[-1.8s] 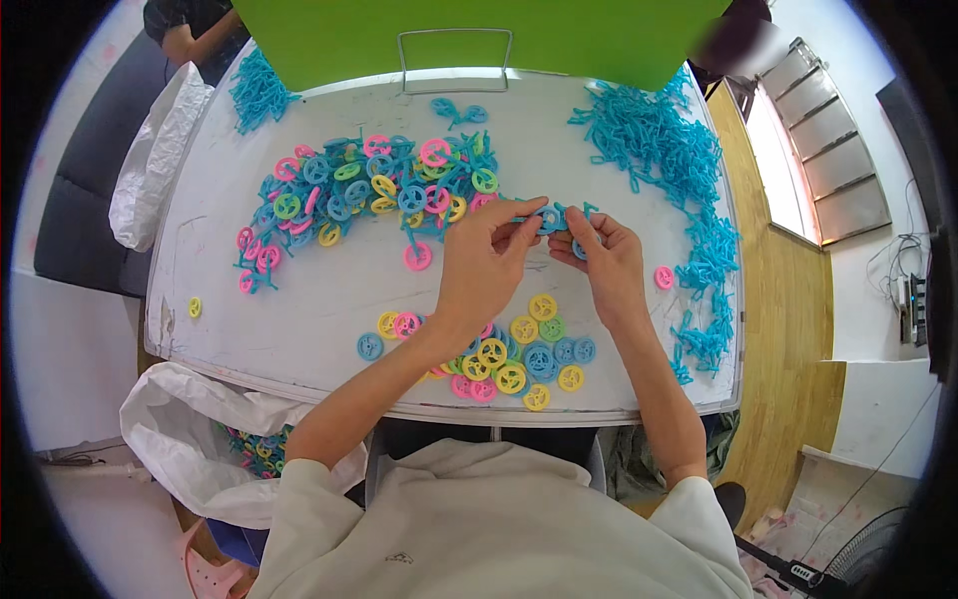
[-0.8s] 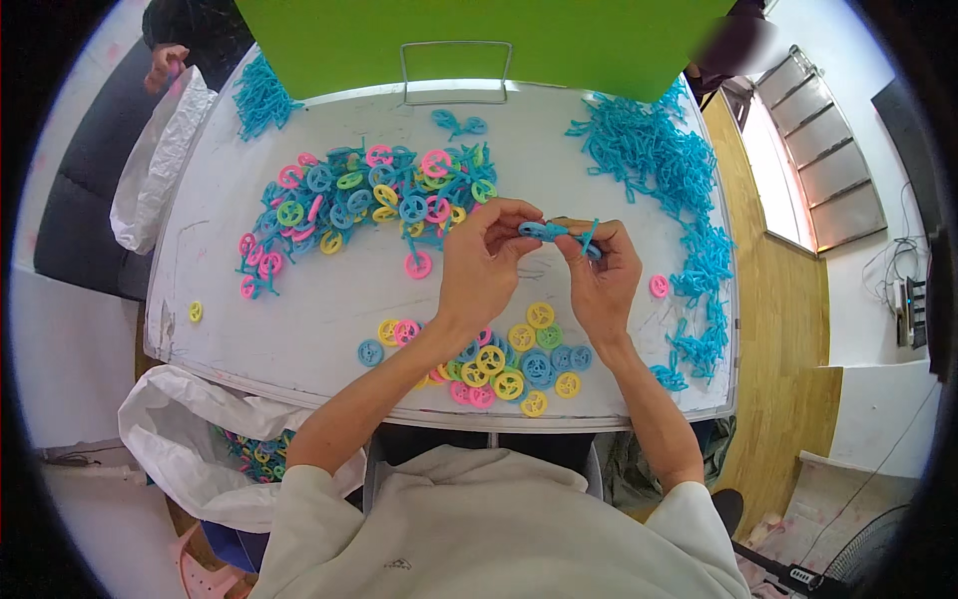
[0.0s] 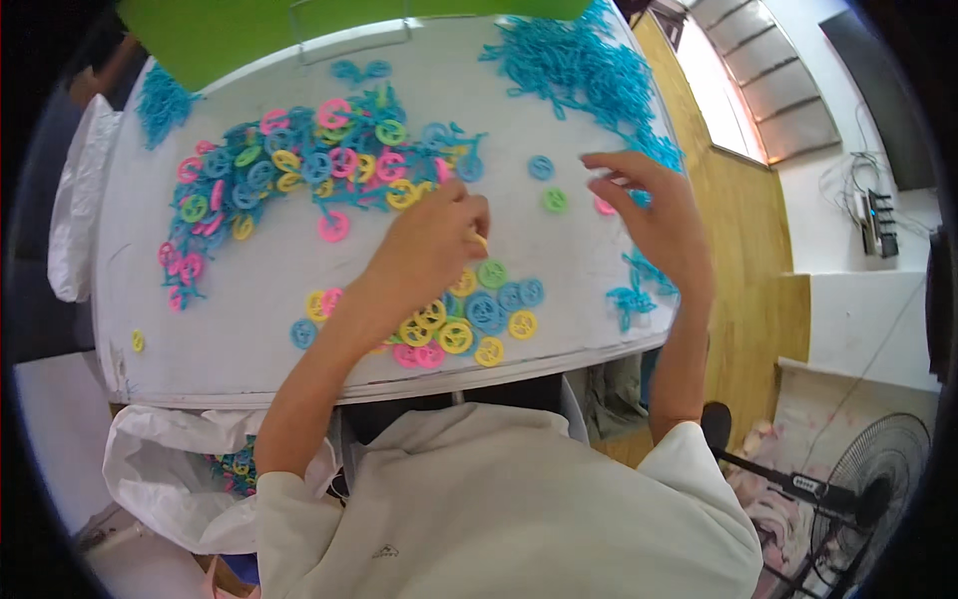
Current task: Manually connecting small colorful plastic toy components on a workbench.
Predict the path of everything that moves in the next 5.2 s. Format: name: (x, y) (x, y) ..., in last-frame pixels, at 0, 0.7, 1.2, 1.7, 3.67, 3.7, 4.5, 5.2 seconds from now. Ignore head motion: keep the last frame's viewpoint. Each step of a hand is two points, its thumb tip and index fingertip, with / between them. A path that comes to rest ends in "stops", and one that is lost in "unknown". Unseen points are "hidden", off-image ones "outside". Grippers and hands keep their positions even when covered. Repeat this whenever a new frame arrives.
yellow plastic wheel: (477, 244) (493, 197) (476, 180) (459, 162) (467, 163) (467, 163) (463, 172) (546, 142)
teal toy bike frame: hidden (618, 282) (593, 206) (503, 156) (503, 155) (503, 156) (501, 162) (540, 125)
left hand: (480, 253)/(478, 237) (496, 192)/(492, 191) (481, 170)/(489, 173) (466, 156)/(470, 156) (458, 162)/(465, 148) (457, 163)/(464, 150) (452, 162)/(464, 154) (494, 181)/(496, 155)
right hand: (599, 190)/(595, 167) (621, 292)/(622, 272) (620, 206)/(612, 197) (512, 142)/(505, 142) (491, 172)/(493, 144) (489, 171)/(492, 145) (489, 179)/(498, 158) (568, 121)/(557, 107)

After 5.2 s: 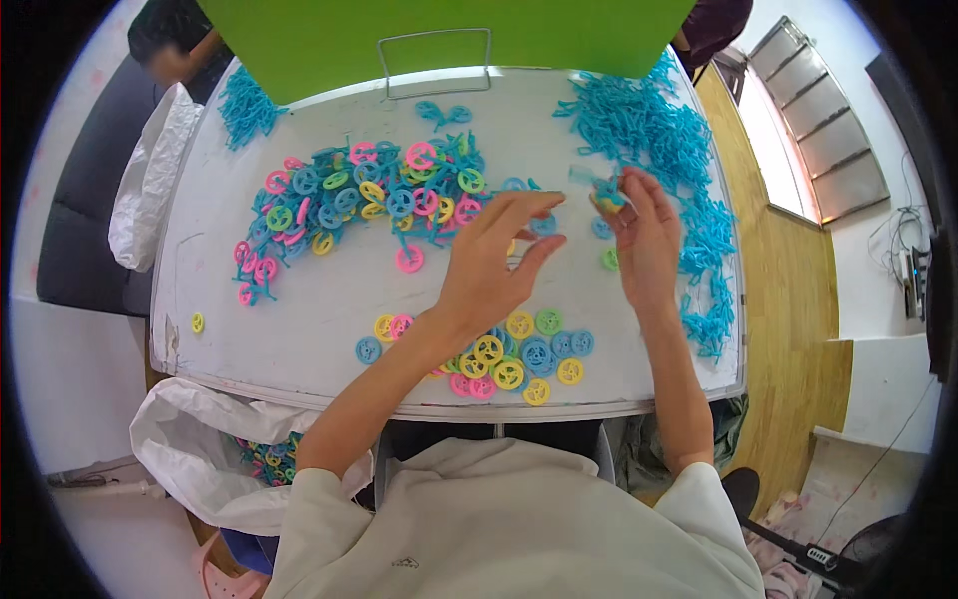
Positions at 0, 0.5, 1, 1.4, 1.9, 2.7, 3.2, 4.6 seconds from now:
yellow plastic wheel: (606, 202) (623, 316) (623, 316) (610, 287) (589, 244) hidden hidden (536, 263)
teal toy bike frame: (602, 186) (626, 289) (614, 286) (624, 231) (572, 203) (564, 209) (555, 226) (541, 232)
yellow plastic wheel: (519, 325) (519, 325) (519, 325) (519, 325) (527, 211) (522, 216) stops
blue plastic wheel: (602, 228) (602, 228) (604, 215) (575, 286) stops
left hand: (557, 236)/(560, 213) (562, 269)/(571, 256) (596, 224)/(600, 212) (547, 299)/(548, 281) (531, 211)/(524, 208) (522, 205)/(527, 217) (520, 211)/(518, 220) (511, 214)/(517, 200)
right hand: (627, 183)/(618, 169) (648, 226)/(644, 216) (624, 290)/(639, 283) (623, 234)/(619, 228) (560, 201)/(565, 203) (550, 211)/(560, 213) (542, 216)/(552, 221) (552, 223)/(545, 211)

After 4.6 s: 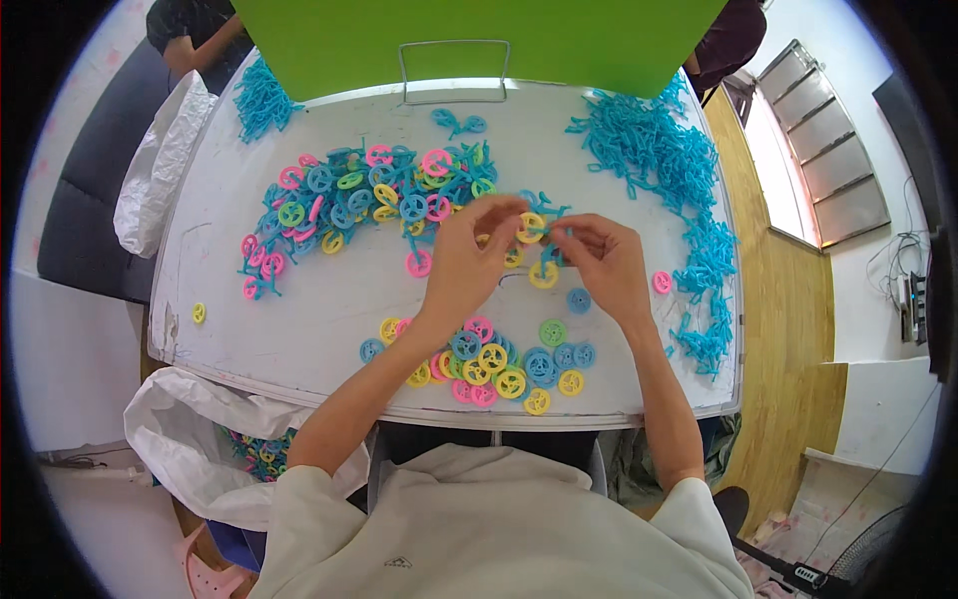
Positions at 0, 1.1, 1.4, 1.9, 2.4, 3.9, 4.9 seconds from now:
blue plastic wheel: (578, 299) (556, 244) (534, 229) (526, 238) (526, 243) (536, 233) (578, 213)
teal toy bike frame: hidden (616, 268) (581, 238) (562, 245) (561, 249) (569, 239) (596, 207)
left hand: (522, 225)/(527, 211) (552, 244)/(564, 240) (532, 222)/(540, 215) (518, 237)/(537, 225) (514, 243)/(531, 233) (523, 230)/(530, 218) (565, 263)/(565, 235)
right hand: (561, 236)/(554, 224) (621, 270)/(615, 258) (565, 251)/(567, 239) (550, 255)/(550, 237) (552, 256)/(550, 240) (549, 243)/(559, 227) (609, 206)/(596, 187)

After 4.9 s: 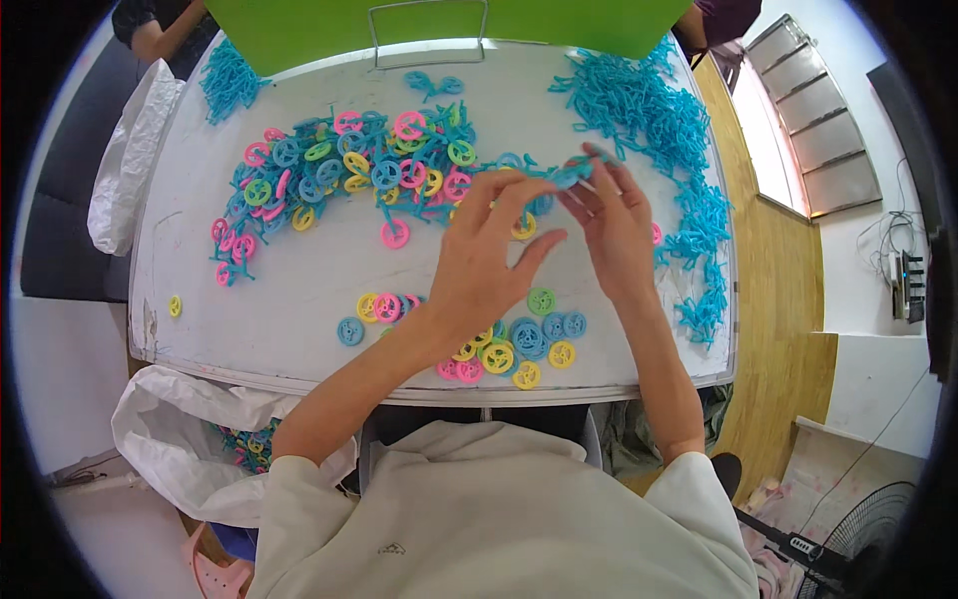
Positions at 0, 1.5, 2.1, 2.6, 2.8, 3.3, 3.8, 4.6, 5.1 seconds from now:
blue plastic wheel: (560, 177) hidden (533, 250) (539, 245) (535, 249) (538, 231) hidden hidden hidden
teal toy bike frame: (579, 169) (541, 209) (535, 200) (544, 212) (540, 216) (539, 202) hidden hidden hidden
blue plastic wheel: (573, 325) (504, 204) (505, 192) (520, 197) (520, 201) (529, 180) hidden hidden hidden
green plastic wheel: (540, 301) (540, 301) (540, 301) (540, 301) (540, 301) (540, 301) (540, 301) (534, 215) (512, 199)
teal toy bike frame: hidden hidden hidden hidden hidden hidden hidden (600, 204) (547, 210)
left hand: (547, 230)/(547, 200) (505, 198)/(504, 202) (502, 193)/(503, 188) (508, 200)/(513, 183) (507, 203)/(511, 184) (495, 185)/(498, 171) (503, 299)/(513, 278) (535, 207)/(537, 211) (513, 194)/(515, 190)
right hand: (593, 168)/(579, 148) (520, 215)/(527, 211) (521, 215)/(523, 195) (535, 202)/(534, 200) (531, 206)/(533, 202) (549, 195)/(542, 177) (660, 222)/(647, 196) (613, 198)/(600, 194) (538, 202)/(538, 189)

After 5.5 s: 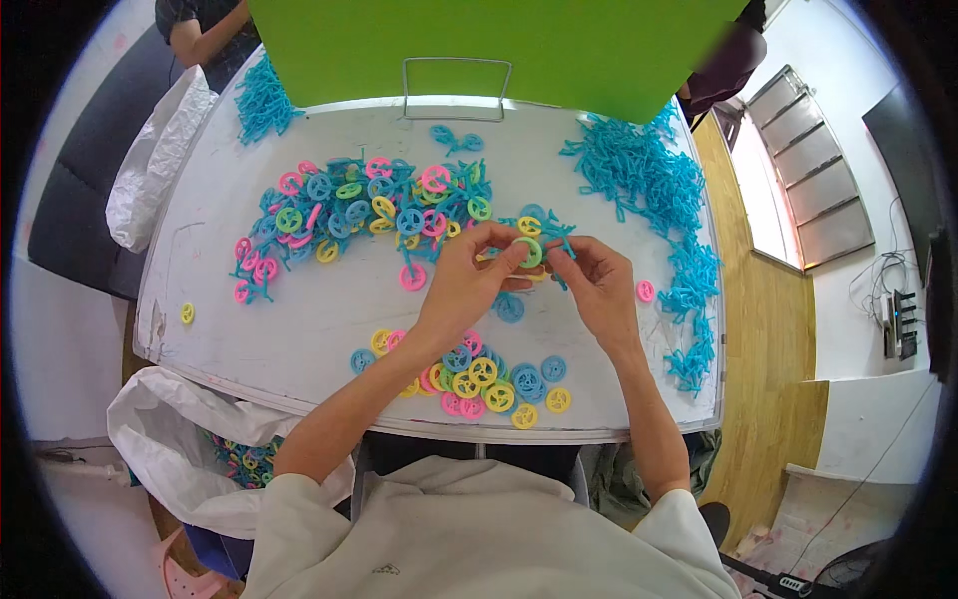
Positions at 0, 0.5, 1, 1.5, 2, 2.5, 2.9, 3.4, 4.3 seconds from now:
green plastic wheel: (525, 252) (509, 264) (520, 251) (528, 262) (524, 252) (597, 241) hidden hidden hidden
teal toy bike frame: (561, 249) (548, 266) (549, 266) (548, 277) (541, 271) (619, 221) (654, 225) (587, 251) (573, 255)
green plastic wheel: (606, 296) (606, 296) (606, 296) (606, 296) (606, 296) (606, 296) (581, 278) (546, 252) (537, 252)
left hand: (524, 245)/(529, 245) (511, 256)/(512, 256) (518, 255)/(514, 243) (515, 256)/(524, 245) (512, 246)/(515, 234) (542, 277)/(549, 260) (590, 306)/(613, 296) (541, 245)/(548, 240) (526, 243)/(532, 242)
right hand: (552, 258)/(547, 244) (539, 273)/(539, 259) (544, 272)/(543, 252) (541, 268)/(540, 261) (543, 265)/(541, 250) (609, 236)/(597, 217) (655, 221)/(649, 214) (576, 263)/(578, 252) (556, 266)/(559, 262)

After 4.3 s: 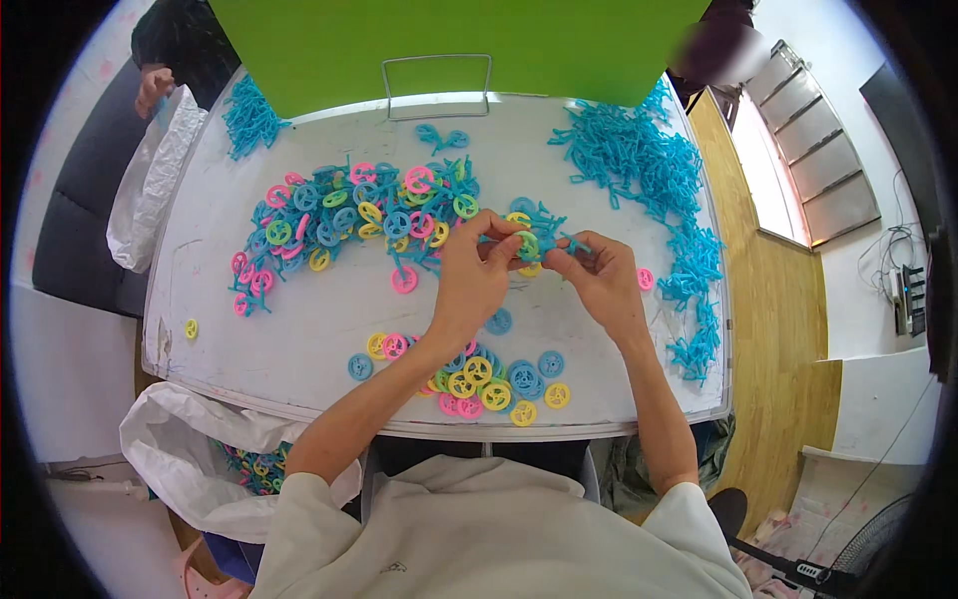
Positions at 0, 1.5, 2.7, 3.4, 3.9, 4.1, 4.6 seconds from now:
pile of assembled toy bikes: (347, 217) (347, 217) (347, 218) (310, 221) (325, 221) stops
pile of loose colorful wheels: (467, 377) (467, 377) (467, 377) (467, 377) (484, 374) (508, 372) (520, 355)
left hand: (515, 237)/(521, 237) (522, 238)/(527, 229) (508, 301)/(527, 219) (382, 268)/(399, 227) (454, 402)/(475, 342) (486, 386)/(511, 340) (522, 315)/(525, 300)
right hand: (548, 259)/(552, 255) (541, 260)/(551, 236) (522, 305)/(540, 216) (504, 274)/(504, 226) (677, 350)/(689, 326) (672, 352)/(675, 341) (708, 274)/(702, 267)

